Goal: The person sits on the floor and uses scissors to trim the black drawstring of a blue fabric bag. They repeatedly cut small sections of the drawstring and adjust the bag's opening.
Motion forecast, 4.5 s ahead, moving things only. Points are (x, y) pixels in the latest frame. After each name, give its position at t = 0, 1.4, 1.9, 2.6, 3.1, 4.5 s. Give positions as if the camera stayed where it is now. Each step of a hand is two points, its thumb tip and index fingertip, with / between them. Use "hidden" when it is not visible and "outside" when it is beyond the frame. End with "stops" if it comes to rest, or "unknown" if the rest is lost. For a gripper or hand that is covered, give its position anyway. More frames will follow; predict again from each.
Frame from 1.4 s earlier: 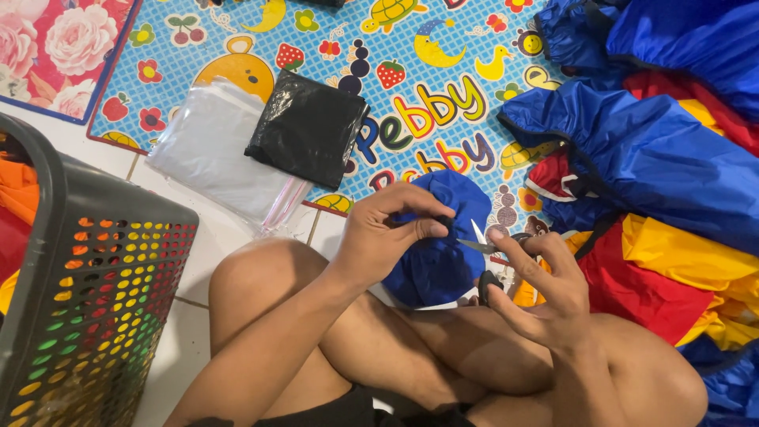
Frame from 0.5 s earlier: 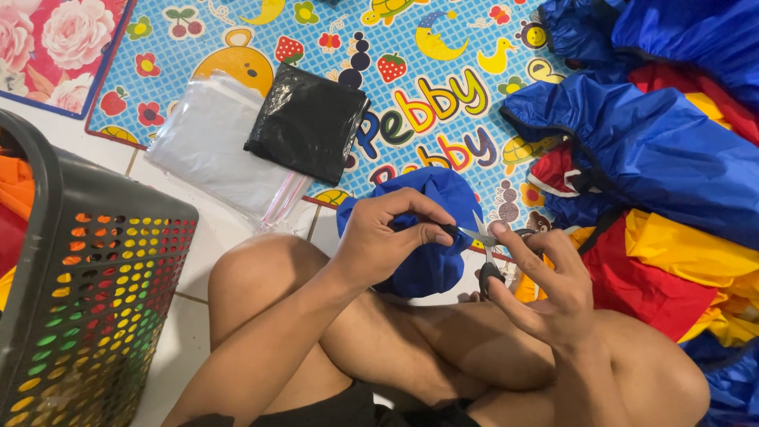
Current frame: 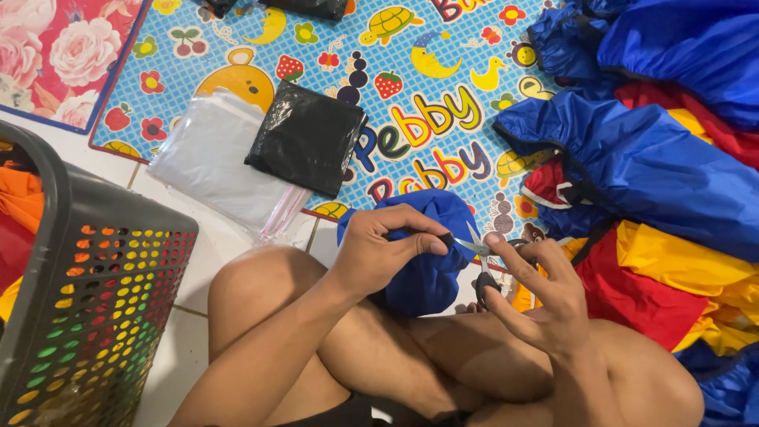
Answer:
black-handled scissors: (486, 254) (478, 264) (475, 267) (472, 267) (483, 261) (492, 262)
left hand: (446, 244)/(445, 233) (446, 247)/(439, 239) (450, 256)/(443, 249) (449, 250)/(447, 247) (451, 249)/(448, 244) (448, 246)/(444, 233)
right hand: (486, 283)/(493, 242) (480, 291)/(483, 249) (476, 293)/(479, 253) (475, 290)/(468, 251) (490, 275)/(481, 245) (490, 296)/(498, 250)

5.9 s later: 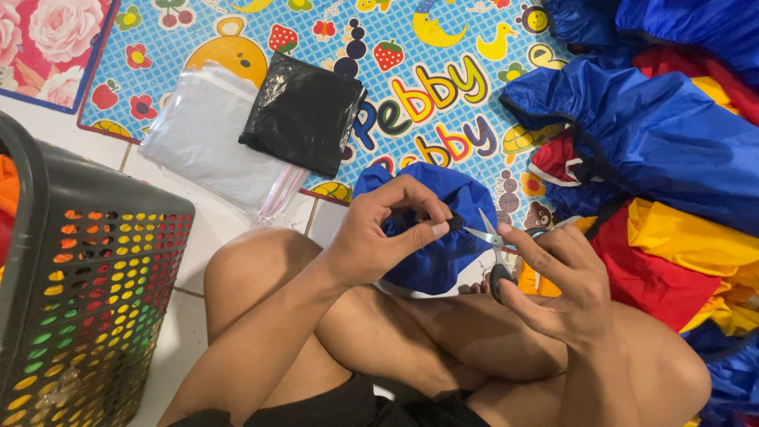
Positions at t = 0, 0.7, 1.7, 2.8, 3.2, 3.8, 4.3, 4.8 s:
black-handled scissors: (499, 244) (502, 242) (495, 247) (498, 243) (491, 246) (479, 243) (475, 240) (501, 251)
left hand: (447, 226)/(443, 217) (453, 233)/(450, 224) (444, 228)/(442, 224) (442, 217)/(433, 215) (443, 222)/(436, 220) (445, 225)/(434, 225) (440, 217)/(427, 226) (440, 215)/(429, 211)
right hand: (496, 281)/(505, 230) (500, 275)/(506, 227) (495, 280)/(498, 230) (495, 280)/(502, 228) (490, 282)/(495, 232) (482, 271)/(479, 230) (478, 261)/(473, 225) (498, 278)/(500, 230)

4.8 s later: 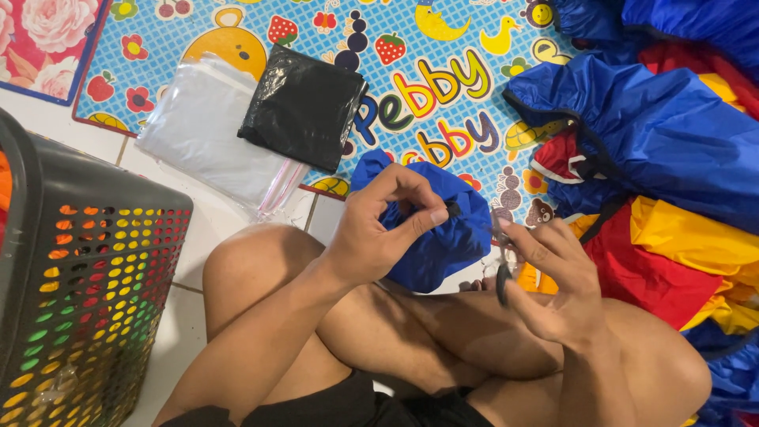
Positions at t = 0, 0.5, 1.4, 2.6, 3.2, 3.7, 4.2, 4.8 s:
blue fabric bag with black trim: (429, 227) (440, 228) (423, 219) (428, 227) (427, 228) (434, 235) (437, 237) (434, 242)
black-handled scissors: (504, 246) (508, 246) (496, 251) (481, 247) (478, 247) (508, 227) (540, 211) (496, 207)
left hand: (444, 209)/(432, 204) (456, 218)/(460, 201) (462, 226)/(456, 222) (465, 230)/(457, 223) (462, 232)/(454, 223) (456, 218)/(451, 211) (452, 209)/(457, 202) (476, 232)/(470, 220)
right hand: (501, 273)/(504, 224) (505, 283)/(513, 224) (498, 287)/(497, 232) (483, 271)/(480, 226) (482, 273)/(475, 231) (510, 239)/(514, 197) (546, 223)/(545, 187) (476, 246)/(474, 222)

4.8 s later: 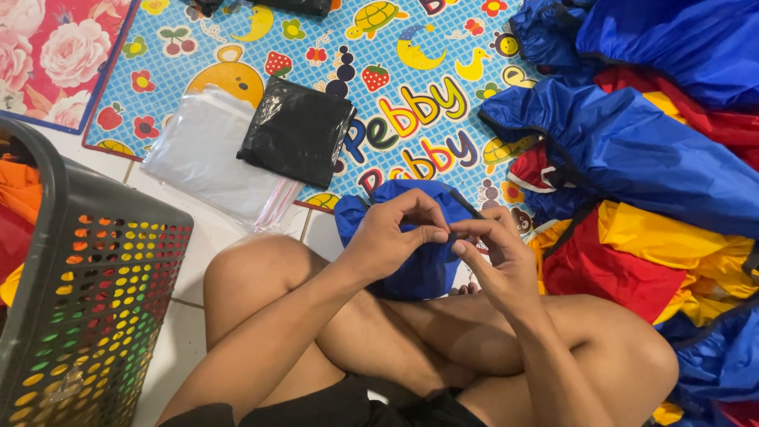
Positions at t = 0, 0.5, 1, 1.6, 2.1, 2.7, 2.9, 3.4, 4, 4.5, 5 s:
blue fabric bag with black trim: (415, 242) (411, 245) (440, 250) (447, 252) (442, 250) (436, 247) stops
black-handled scissors: (470, 209) (469, 199) (494, 202) (527, 198) (524, 202) (491, 213) (477, 222) (480, 221) (502, 195) (496, 203) (552, 186)
left hand: (452, 230)/(446, 220) (453, 243)/(450, 244) (441, 257)/(441, 257) (426, 246)/(428, 246) (416, 242)/(421, 242) (447, 248)/(455, 236) (474, 258)/(456, 253) (446, 241)/(450, 255) (450, 245)/(449, 252) (450, 246)/(442, 255) (416, 224)/(410, 232)
right hand: (454, 244)/(451, 223) (459, 257)/(461, 247) (492, 253)/(494, 247) (523, 247)/(525, 243) (517, 247)/(518, 243) (490, 252)/(486, 242) (472, 257)/(468, 245) (481, 256)/(475, 248) (476, 245)/(465, 222) (489, 246)/(483, 263) (541, 239)/(532, 257)

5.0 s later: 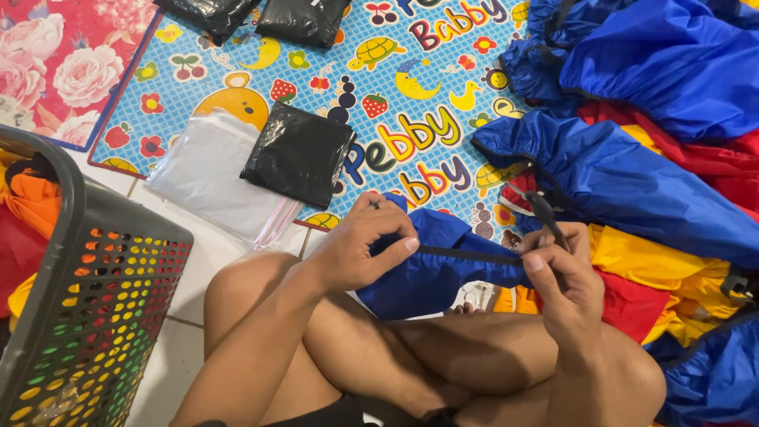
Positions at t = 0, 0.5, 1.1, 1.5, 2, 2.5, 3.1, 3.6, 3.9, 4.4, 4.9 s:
blue fabric bag with black trim: (434, 263) (435, 274) (444, 270) (449, 269) (450, 272) (444, 272) (440, 271) (437, 269) (437, 270) (442, 266) (452, 267)
black-handled scissors: (541, 210) (587, 206) (542, 204) (488, 209) (507, 217) (541, 209) (521, 215) (481, 221) (508, 215) (481, 216) (507, 218)
left hand: (416, 243)/(410, 251) (383, 220)/(375, 234) (410, 231)/(408, 247) (437, 253)/(433, 266) (429, 256)/(419, 269) (403, 241)/(397, 256) (401, 239)/(397, 254) (420, 255)/(408, 267) (409, 242)/(399, 255) (446, 270)/(436, 274) (421, 243)/(412, 259)
right hand: (532, 259)/(524, 276) (577, 250)/(568, 266) (516, 239)/(507, 223) (455, 263)/(445, 240) (488, 269)/(489, 278) (519, 266)/(517, 277) (506, 269)/(504, 274) (477, 271)/(473, 281) (499, 268)/(501, 282) (470, 276)/(449, 257) (498, 268)/(492, 275)

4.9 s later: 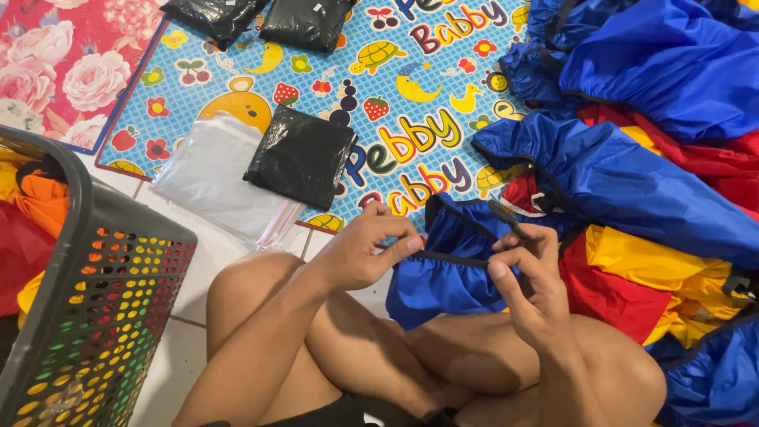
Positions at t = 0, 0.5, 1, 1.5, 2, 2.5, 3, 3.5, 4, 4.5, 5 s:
blue fabric bag with black trim: (451, 266) (435, 249) (430, 250) (431, 254) (438, 251) (436, 258) (433, 256) (427, 250) (433, 250) stops
black-handled scissors: (505, 217) (533, 211) (484, 220) (488, 224) (486, 229) (476, 237) (496, 226) (480, 228) (485, 232) (477, 245) (479, 240)
left hand: (420, 241)/(411, 258) (395, 220)/(385, 239) (430, 255)/(416, 268) (429, 249)/(416, 264) (445, 271)/(438, 270) (451, 283)/(458, 280) (439, 256)/(450, 264) (442, 268)/(448, 256) (445, 255)/(456, 252) (447, 276)/(450, 248) (445, 255)/(447, 249)
right hand: (497, 267)/(490, 274) (516, 264)/(513, 275) (481, 259)/(470, 251) (485, 264)/(480, 273) (486, 272)/(482, 280) (478, 278)/(473, 284) (480, 271)/(490, 247) (466, 273)/(469, 254) (479, 272)/(480, 251) (464, 278)/(477, 273) (467, 264)/(471, 248)

